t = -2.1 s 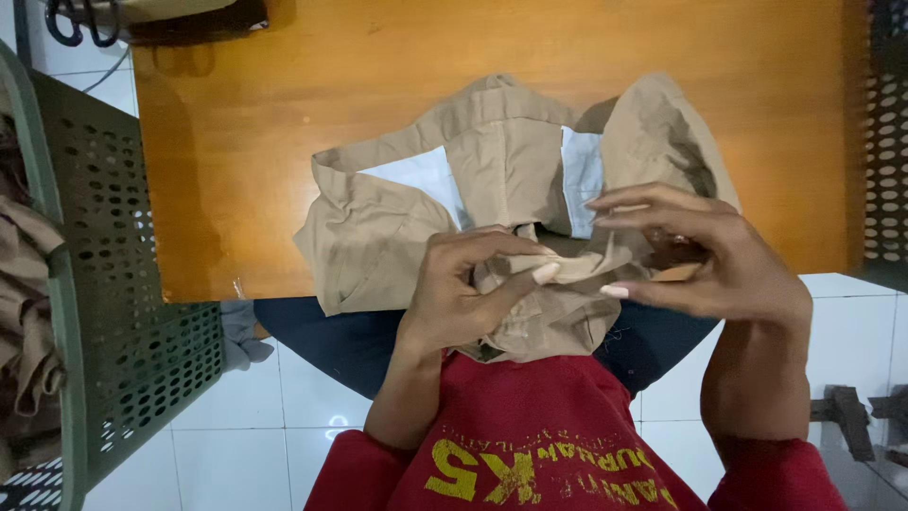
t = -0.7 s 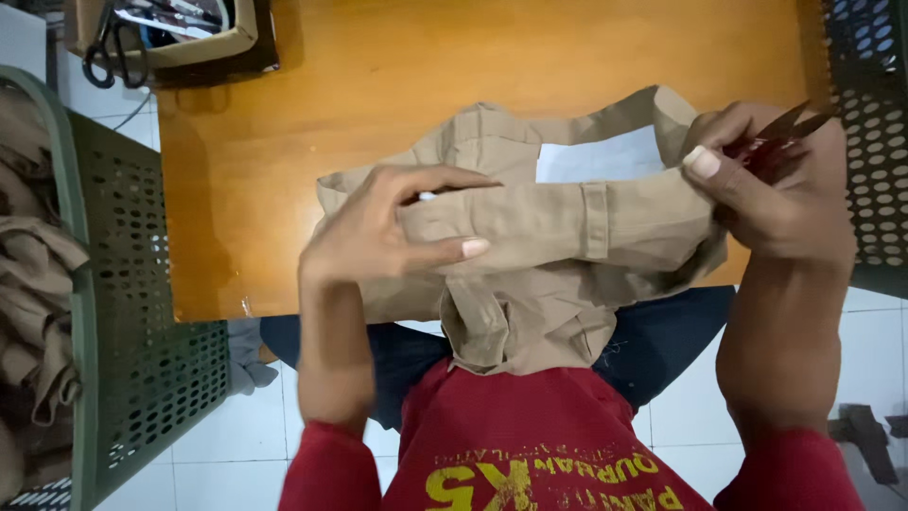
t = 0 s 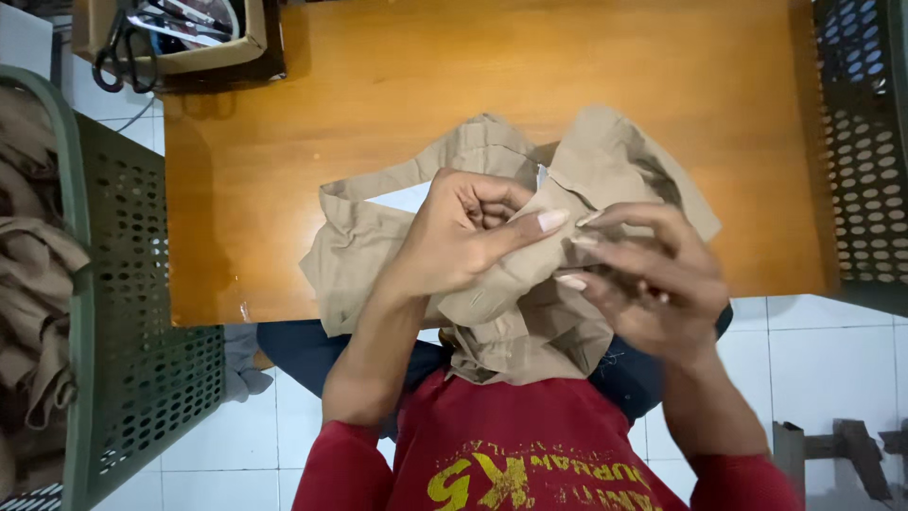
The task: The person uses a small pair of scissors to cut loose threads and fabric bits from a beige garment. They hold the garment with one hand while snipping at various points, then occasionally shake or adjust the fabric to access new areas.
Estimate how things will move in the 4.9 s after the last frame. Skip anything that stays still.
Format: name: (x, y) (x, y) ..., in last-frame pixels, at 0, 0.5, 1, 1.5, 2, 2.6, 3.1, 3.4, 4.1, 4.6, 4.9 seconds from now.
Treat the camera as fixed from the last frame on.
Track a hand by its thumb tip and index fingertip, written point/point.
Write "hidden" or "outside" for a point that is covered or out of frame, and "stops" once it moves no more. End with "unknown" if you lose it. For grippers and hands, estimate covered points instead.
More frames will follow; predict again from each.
beige trousers: (525, 255) (535, 224) (547, 215) (521, 185) (547, 219) (549, 236) stops
small red thread snips: (653, 292) (631, 299) (625, 312) (601, 344) (627, 301) (593, 287) (587, 284) (584, 284) stops
left hand: (560, 221)/(562, 230) (563, 234)/(567, 143) (556, 224)/(573, 170) (550, 246)/(582, 208) (553, 234)/(567, 190) (562, 263)/(561, 215) (554, 261)/(557, 223) (555, 263)/(556, 226) (546, 257)/(548, 227) stops
right hand: (571, 278)/(587, 243) (567, 277)/(568, 255) (561, 271)/(573, 254) (576, 318)/(551, 277) (600, 257)/(590, 253) (600, 292)/(605, 266) (591, 288)/(593, 268) (589, 284)/(591, 267) (589, 285)/(591, 266) (584, 282)/(582, 268) (582, 276)/(581, 262)

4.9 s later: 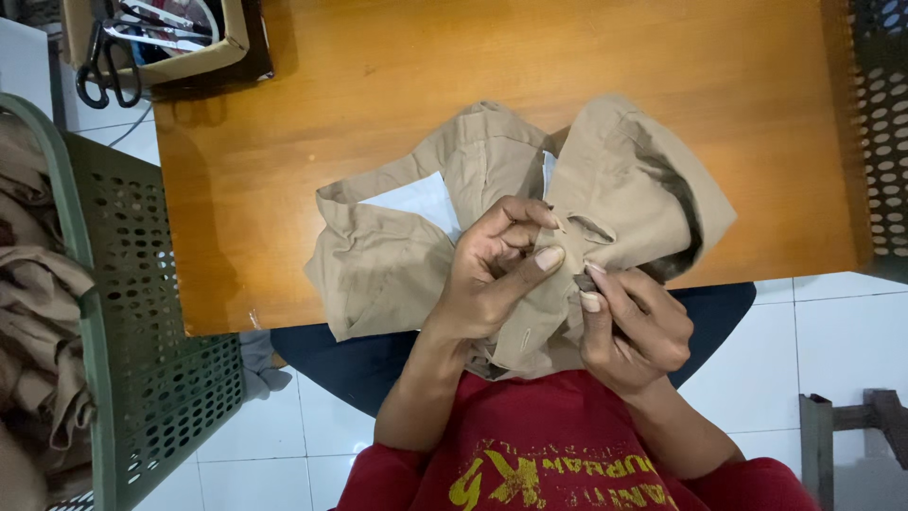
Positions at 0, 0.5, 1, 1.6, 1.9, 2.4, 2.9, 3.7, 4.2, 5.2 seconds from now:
beige trousers: (546, 238) (546, 239) (550, 251) (561, 248) (560, 244) (553, 235) (553, 236) (557, 231) (550, 249) (550, 257)
small red thread snips: (587, 284) (620, 275) (651, 266) (665, 270) (658, 265) (598, 300) (570, 323) (636, 273) (606, 322) (641, 320)
left hand: (551, 257)/(550, 227) (536, 265)/(538, 223) (544, 289)/(560, 227) (559, 262)/(568, 207) (553, 264)/(563, 215) (530, 247)/(528, 205) (546, 262)/(530, 211) (546, 272)/(548, 241) (541, 282)/(545, 240) (557, 311)/(537, 302)
right hand: (589, 282)/(587, 267) (670, 280)/(652, 252) (607, 248)/(602, 242) (622, 239)/(618, 246) (617, 241)/(615, 247) (574, 273)/(567, 264) (562, 301)/(551, 291) (590, 244)/(590, 244) (565, 281)/(564, 281) (639, 346)/(647, 296)

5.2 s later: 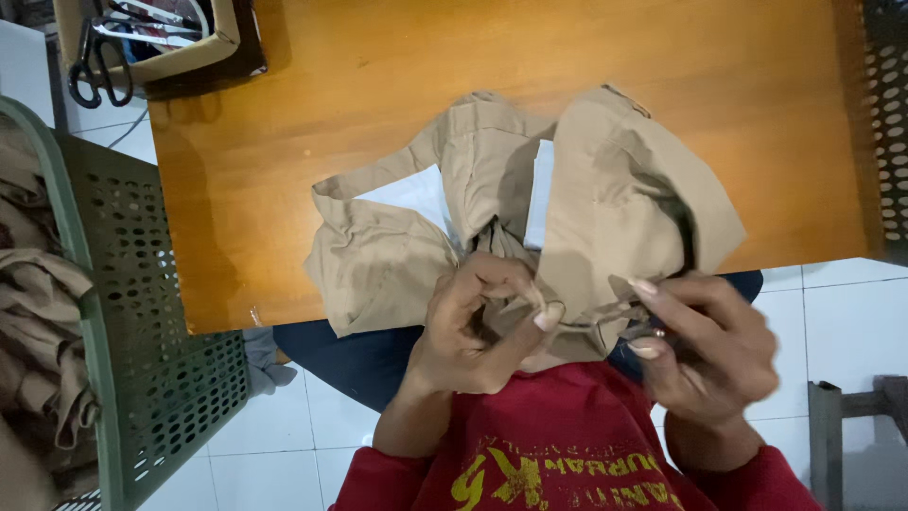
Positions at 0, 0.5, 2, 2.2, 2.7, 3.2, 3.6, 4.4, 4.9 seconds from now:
beige trousers: (546, 253) (551, 280) (547, 270) (548, 270) (548, 270) (553, 267) (554, 264) (550, 258) (548, 253)
small red thread snips: (641, 315) (643, 314) (632, 305) (632, 305) (630, 305) (629, 302) (627, 303) (620, 287) (621, 297)
left hand: (554, 308)/(533, 298) (549, 324)/(518, 320) (550, 313)/(518, 307) (552, 314)/(520, 307) (550, 312)/(517, 304) (564, 312)/(532, 288) (559, 301)/(528, 278) (557, 298)/(534, 286) (553, 288)/(567, 287)
right hand: (639, 341)/(647, 290) (623, 335)/(641, 301) (615, 319)/(630, 283) (617, 317)/(629, 280) (615, 321)/(628, 279) (614, 314)/(627, 278) (614, 315)/(625, 278) (609, 294)/(620, 267) (614, 304)/(624, 271)

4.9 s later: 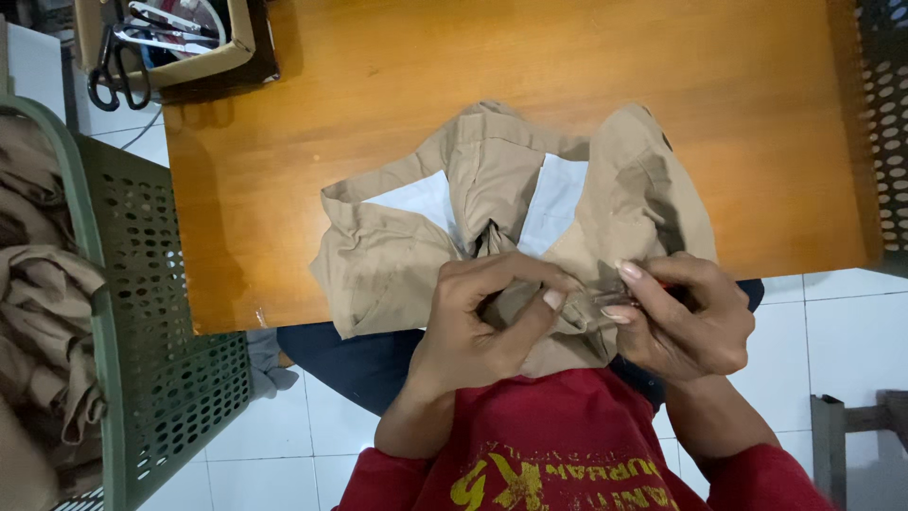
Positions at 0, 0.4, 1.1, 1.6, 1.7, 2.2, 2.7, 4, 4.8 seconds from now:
beige trousers: (553, 253) (552, 250) (552, 252) (553, 244) (553, 244) (560, 243) (555, 247) (551, 234) (563, 220)
small red thread snips: (624, 298) (626, 296) (637, 301) (623, 280) (620, 275) (621, 286) (610, 293) hidden (609, 301)
left hand: (558, 286)/(572, 285) (556, 282)/(570, 281) (565, 296)/(574, 279) (585, 305)/(587, 286) (585, 307)/(584, 296) (556, 300)/(553, 289) (542, 298)/(548, 290) (566, 271)/(530, 227) (551, 233)/(556, 248)
right hand: (618, 305)/(627, 273) (622, 305)/(632, 269) (631, 316)/(646, 275) (623, 277)/(629, 254) (618, 274)/(624, 251) (622, 298)/(628, 268) (599, 304)/(610, 278) (707, 231)/(665, 213) (578, 278)/(576, 276)

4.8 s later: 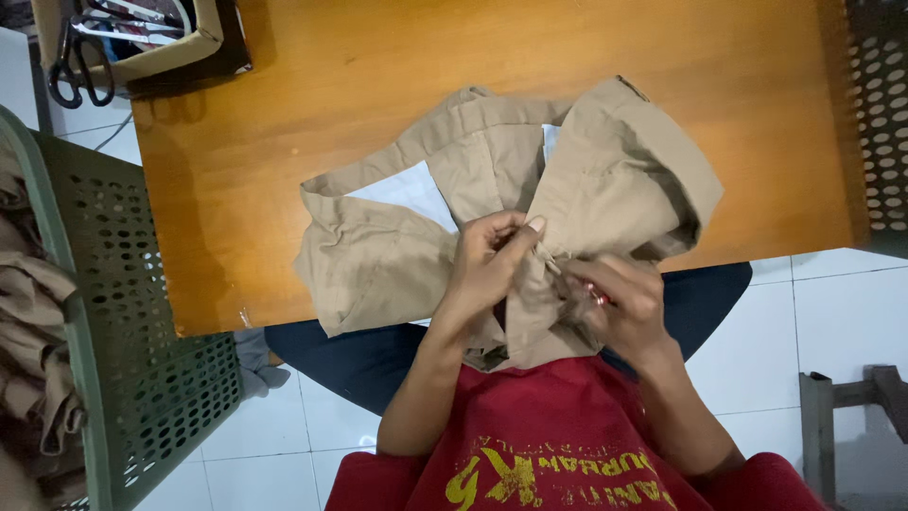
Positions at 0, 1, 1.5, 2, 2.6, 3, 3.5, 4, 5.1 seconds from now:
beige trousers: (546, 213) (531, 239) (510, 230) (516, 235) stops
small red thread snips: (594, 294) (639, 335) (608, 292) (596, 302) (615, 305) (621, 308) (622, 307) (613, 304) (605, 303)
left hand: (534, 227)/(540, 242) (545, 304)/(538, 262) (512, 298)/(505, 259) (531, 304)/(521, 268) (536, 302)/(527, 269) (534, 302)/(524, 265) (529, 298)/(523, 264) (533, 301)/(522, 263) (533, 306)/(522, 268)
right hand: (563, 272)/(560, 269) (561, 291)/(566, 300) (648, 310)/(637, 252) (604, 308)/(616, 290) (609, 303)/(643, 284) (609, 312)/(657, 294) (605, 315)/(656, 289) (600, 311)/(647, 296) (599, 307)/(635, 292)

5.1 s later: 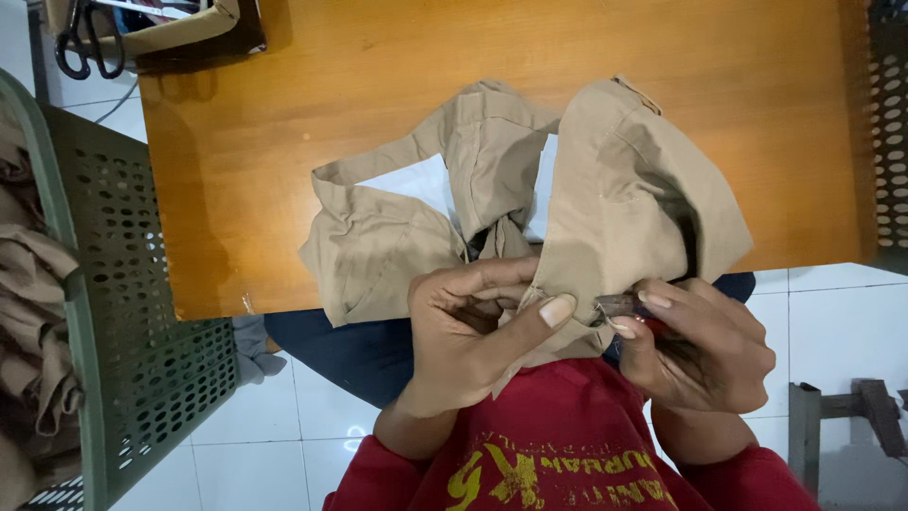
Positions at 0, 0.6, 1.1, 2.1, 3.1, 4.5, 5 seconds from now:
small red thread snips: (630, 308) (633, 307) (657, 313) (690, 336) (616, 285) (614, 284) (626, 286)
left hand: (563, 307)/(553, 268) (564, 302)/(557, 272) (557, 296)/(553, 262) (547, 266)/(547, 231) (556, 282)/(543, 228) (570, 290)/(562, 231) (565, 293)/(558, 235)
right hand: (624, 312)/(662, 298) (627, 308)/(664, 296) (652, 328)/(672, 284) (632, 297)/(635, 312) (626, 286)/(632, 270) (625, 289)/(631, 272) (636, 299)/(649, 275)

